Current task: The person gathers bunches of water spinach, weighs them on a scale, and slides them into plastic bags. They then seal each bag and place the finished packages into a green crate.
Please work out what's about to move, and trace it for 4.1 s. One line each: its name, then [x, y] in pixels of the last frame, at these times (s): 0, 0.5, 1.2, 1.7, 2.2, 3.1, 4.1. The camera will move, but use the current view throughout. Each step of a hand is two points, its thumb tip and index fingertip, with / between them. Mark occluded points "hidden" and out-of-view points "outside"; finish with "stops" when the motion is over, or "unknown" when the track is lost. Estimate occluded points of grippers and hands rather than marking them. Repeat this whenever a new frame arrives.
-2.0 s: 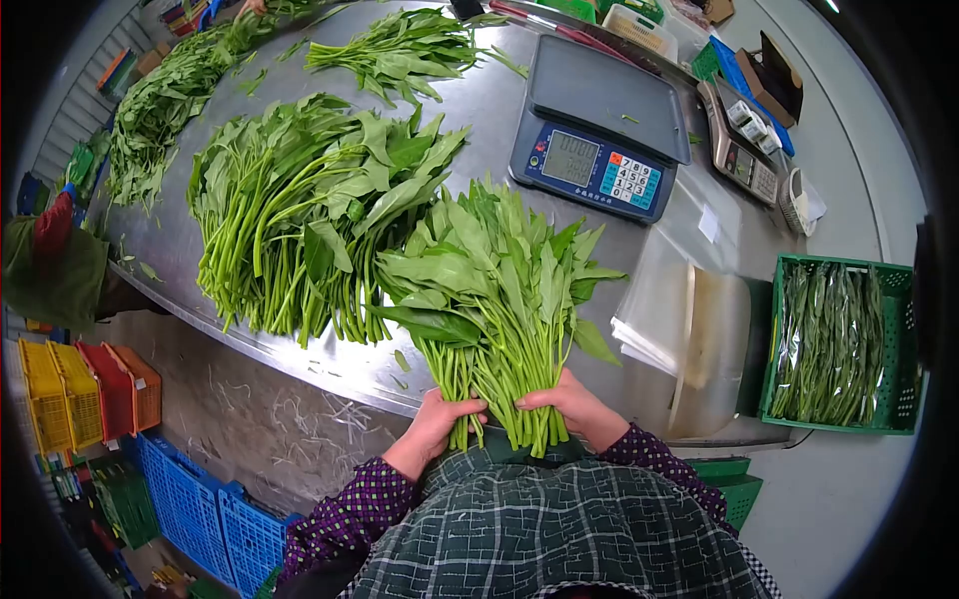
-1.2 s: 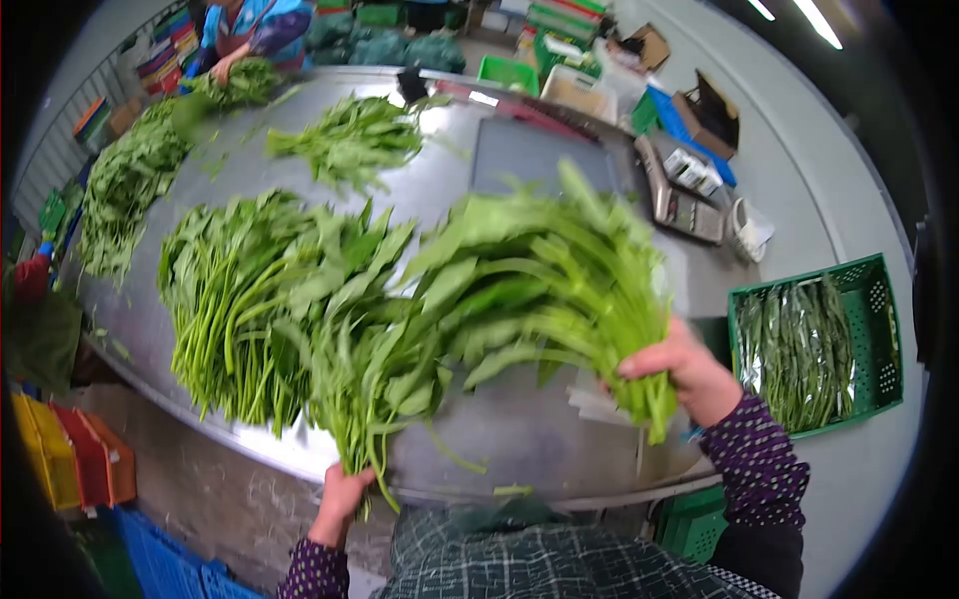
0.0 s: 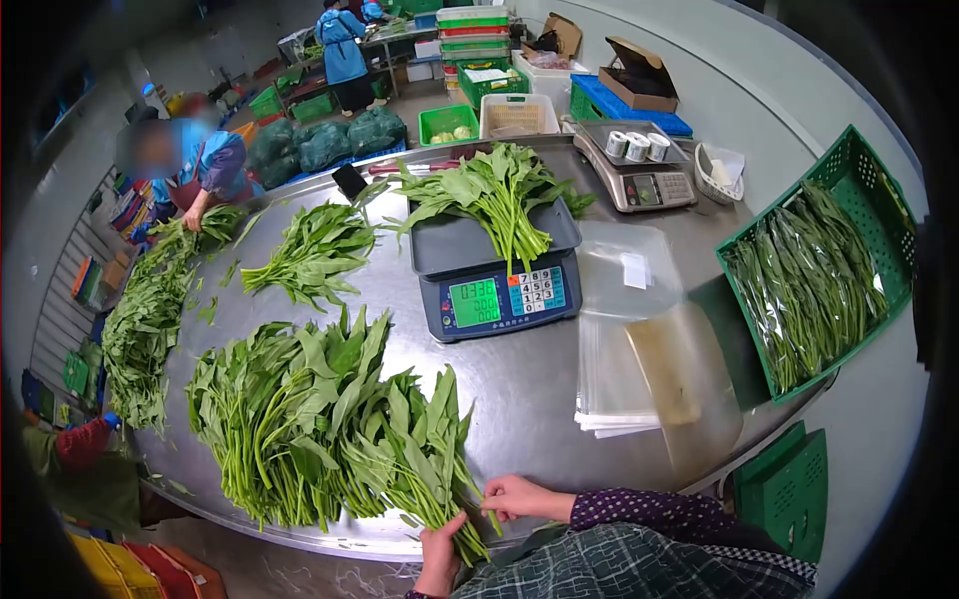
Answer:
first water spinach bunch: [499, 199] [499, 199] [502, 188] [499, 191] [649, 219] [631, 418] [631, 428]
second water spinach bunch: [420, 457] [408, 435] [401, 416] stops
translucent tan wrapping sheet: [682, 382] [682, 382] [682, 382] [682, 382] [682, 382] [650, 376] [647, 390]
left hand: [462, 516]/[458, 509] [450, 492]/[444, 483] [510, 262]/[500, 263] [495, 215]/[494, 222] [650, 309]/[646, 280] [597, 382]/[584, 400] [610, 392]/[617, 409]
right hand: [480, 507]/[489, 509] [618, 440]/[653, 388] [526, 227]/[554, 225] [499, 210]/[504, 217] [675, 333]/[669, 307] [690, 368]/[689, 370] [671, 408]/[669, 407]

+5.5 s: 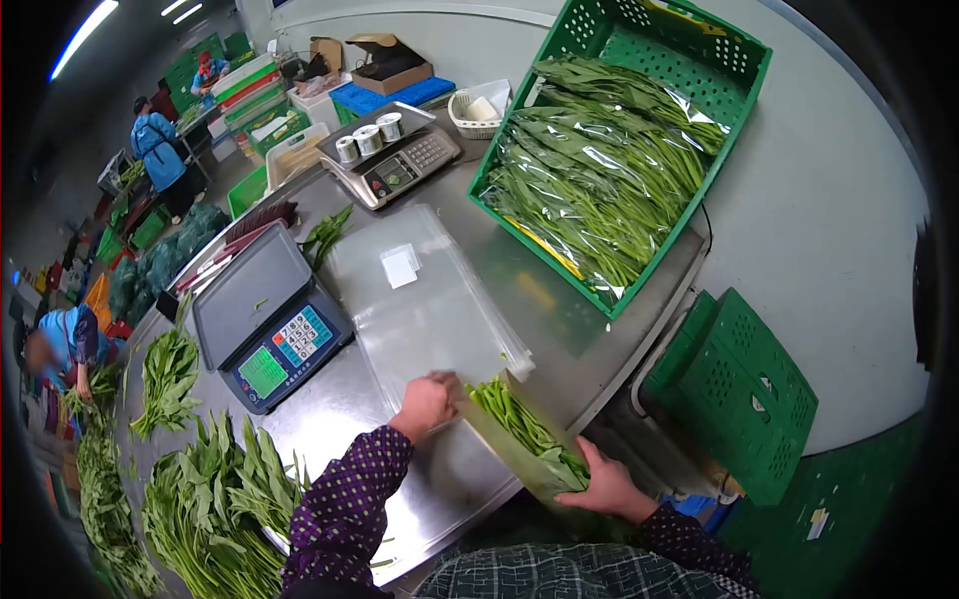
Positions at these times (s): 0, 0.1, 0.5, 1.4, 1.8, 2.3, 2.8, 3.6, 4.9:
first water spinach bunch: [547, 452] [543, 454] [539, 451] [531, 439] [470, 475] [469, 478] [458, 485] [385, 455] [336, 413]
translucent tan wrapping sheet: [536, 461] [533, 462] [527, 448] [531, 422] [477, 457] [479, 451] [463, 423] [442, 384] [457, 274]
clear plastic bag: [420, 307] [420, 307] [422, 315] [462, 373] [451, 391] [457, 404] [436, 417] [405, 434] [352, 418]
left hand: [454, 393]/[453, 387] [450, 394]/[453, 385] [441, 366]/[437, 366] [441, 438]/[412, 407] [437, 475]/[419, 461] [406, 483]/[402, 475] [423, 546]/[418, 523] [283, 486]/[277, 470] [196, 576]/[181, 595]
right hand: [558, 499]/[581, 435] [554, 500]/[577, 437] [540, 490]/[558, 423] [533, 489]/[558, 421] [472, 480]/[494, 443] [497, 463]/[500, 447] [510, 547]/[497, 521] [285, 495]/[296, 463] [565, 459]/[533, 476]

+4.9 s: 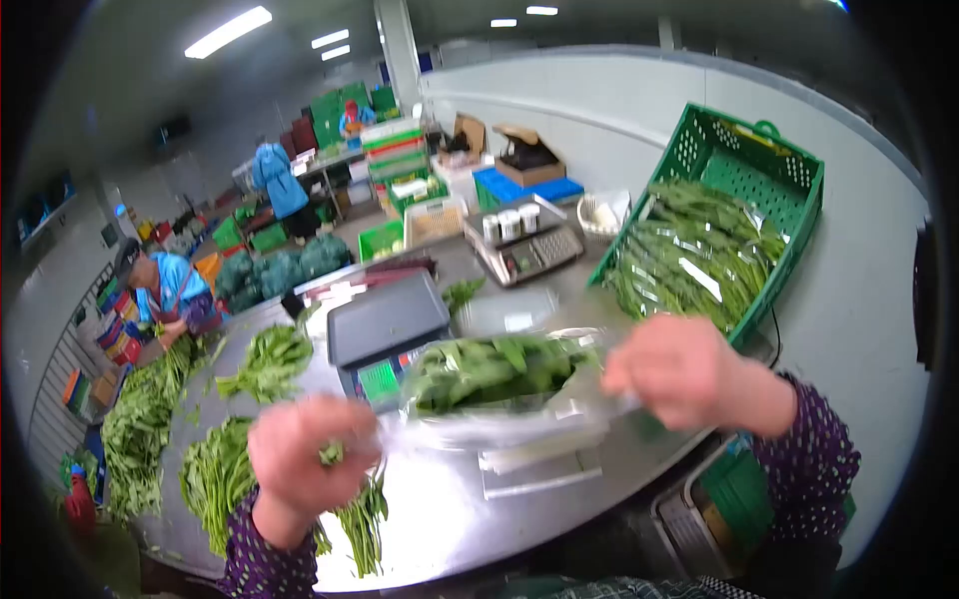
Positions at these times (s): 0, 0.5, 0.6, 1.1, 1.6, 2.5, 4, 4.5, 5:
first water spinach bunch: [494, 377] [482, 499] [485, 503] [478, 514] [483, 519] [529, 424] hidden hidden hidden
second water spinach bunch: [360, 517] [360, 517] [360, 517] [360, 517] [360, 517] [360, 517] [342, 486] [293, 475] [252, 472]
clear plastic bag: [494, 392] [489, 509] [489, 513] [483, 522] [483, 518] [530, 425] hidden hidden hidden
left hand: [374, 425]/[366, 424] outside outside outside [450, 584]/[446, 590] [564, 493]/[570, 473] [378, 532]/[338, 531] [305, 526]/[294, 511] [219, 512]/[215, 511]
right hand: [630, 388]/[616, 381] outside/[501, 598] outside [619, 576]/[600, 554] [559, 551]/[568, 553] [598, 462]/[607, 422] [438, 496]/[441, 492] [290, 507]/[295, 506] [221, 494]/[232, 496]

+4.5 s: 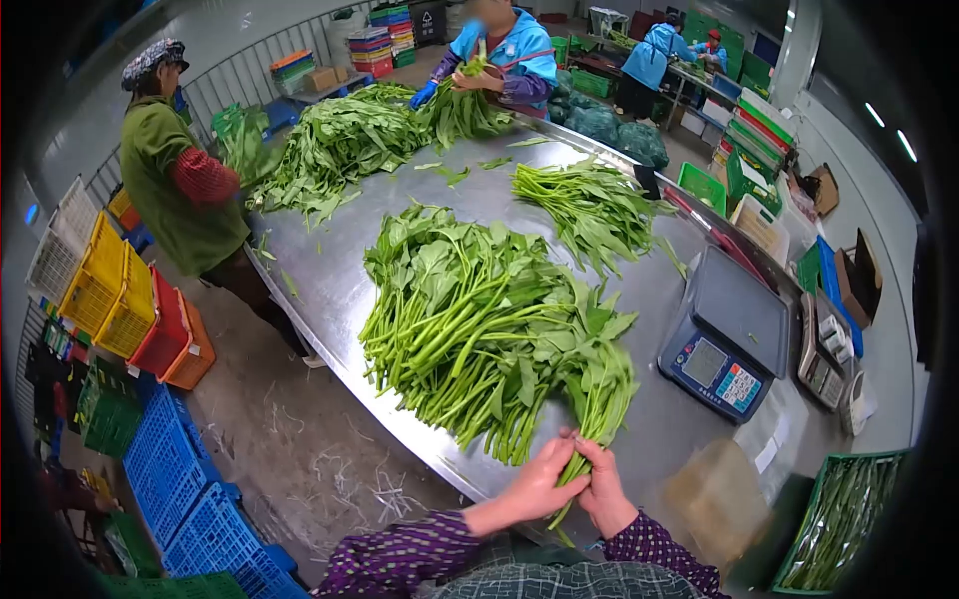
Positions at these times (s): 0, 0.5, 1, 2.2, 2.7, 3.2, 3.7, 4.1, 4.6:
second water spinach bunch: [596, 392] [550, 342] [542, 337] [572, 350] [576, 369] [586, 375] [750, 253] [763, 277] [748, 304]
left hand: [583, 477]/[579, 445] [449, 342]/[440, 333] [488, 373]/[476, 365] [555, 402]/[549, 393] [537, 391]/[550, 395] [557, 409]/[550, 397] [533, 427]/[517, 390] [539, 440]/[531, 416] [602, 456]/[600, 460]
right hand: [578, 437]/[572, 429] [475, 326]/[477, 330] [499, 362]/[524, 355] [552, 396]/[562, 373] [563, 420]/[570, 395] [577, 435]/[572, 413] [788, 358]/[769, 327] [749, 321]/[765, 311] [597, 488]/[598, 482]

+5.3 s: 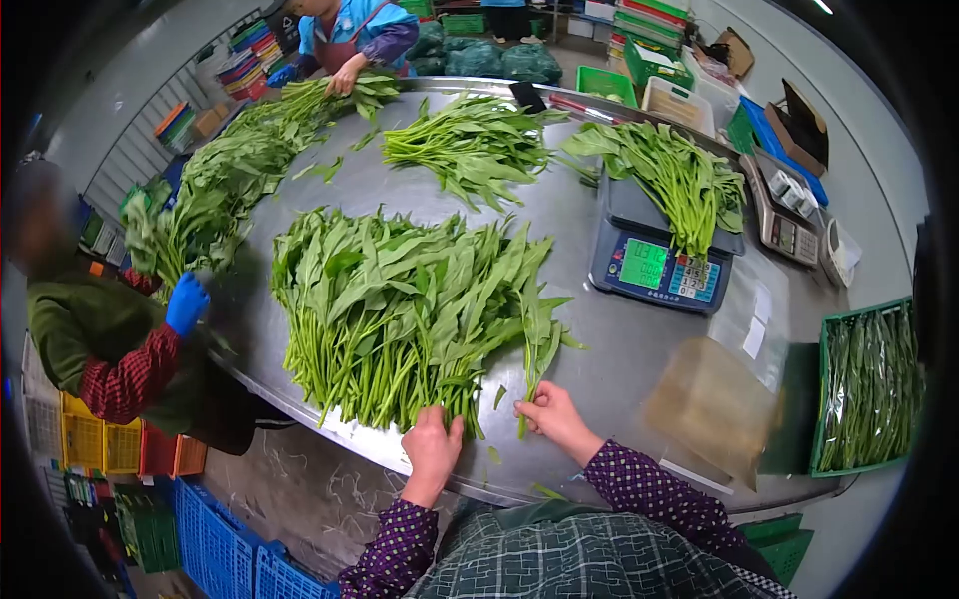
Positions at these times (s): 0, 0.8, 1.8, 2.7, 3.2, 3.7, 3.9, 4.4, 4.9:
second water spinach bunch: [674, 180] [674, 180] [674, 180] [674, 180] [674, 180] [674, 180] [674, 180] [677, 184] [799, 311]
translucent tan wrapping sheet: [709, 409] [709, 409] [725, 413] [761, 416] stops
few loose water spinach stalks: [536, 341] [551, 368] hidden hidden hidden hidden hidden hidden hidden
single water spinach sprig: hidden hidden hidden hidden [663, 342] [593, 358] [601, 355] hidden hidden
left hand: [457, 418]/[442, 418] [524, 412]/[532, 395] [527, 429]/[527, 406] [634, 392]/[628, 376] [665, 377]/[659, 390] [577, 415]/[550, 400] [580, 373]/[569, 371] [685, 187]/[668, 203] [798, 350]/[796, 342]
right hand: [516, 405]/[524, 404] [531, 426]/[534, 428] [692, 455]/[709, 406] [733, 343]/[733, 334] [655, 433]/[653, 438] [646, 418]/[642, 423] [715, 291]/[706, 283] [692, 195]/[685, 214] [809, 349]/[803, 337]

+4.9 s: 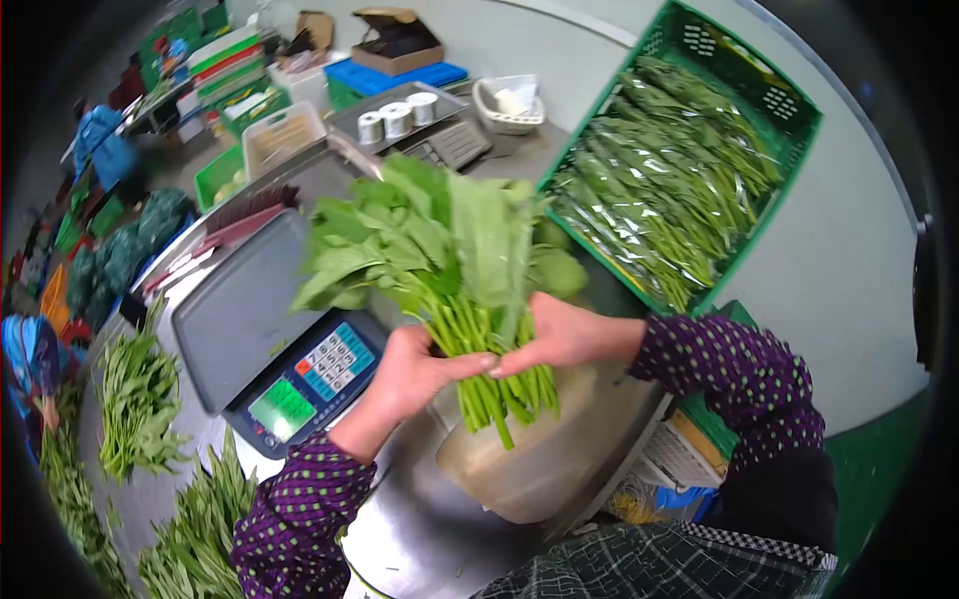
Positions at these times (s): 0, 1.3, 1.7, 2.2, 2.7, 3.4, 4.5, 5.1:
second water spinach bunch: [457, 285] [552, 424] [549, 427] [622, 419] [677, 445] [622, 470] [562, 511] [559, 511]
translucent tan wrapping sheet: [532, 449] [553, 424] [560, 440] [643, 448] [679, 451] [631, 478] [559, 528] [566, 524]
clear plastic bag: [467, 327] [467, 327] [467, 327] [467, 327] [487, 343] [495, 342] [505, 424] [542, 474]
left hand: [483, 360]/[478, 338] [556, 441]/[522, 423] [549, 446]/[511, 435] [643, 472]/[585, 445] [534, 420]/[505, 391] [538, 403]/[534, 397] [510, 527]/[514, 527] [541, 580]/[557, 562]
right hand: [489, 363]/[475, 338] [585, 378]/[561, 360] [573, 410]/[544, 361] [628, 432]/[598, 367] [682, 466]/[682, 426] [638, 498]/[642, 435] [579, 480]/[573, 464] [627, 545]/[627, 545]

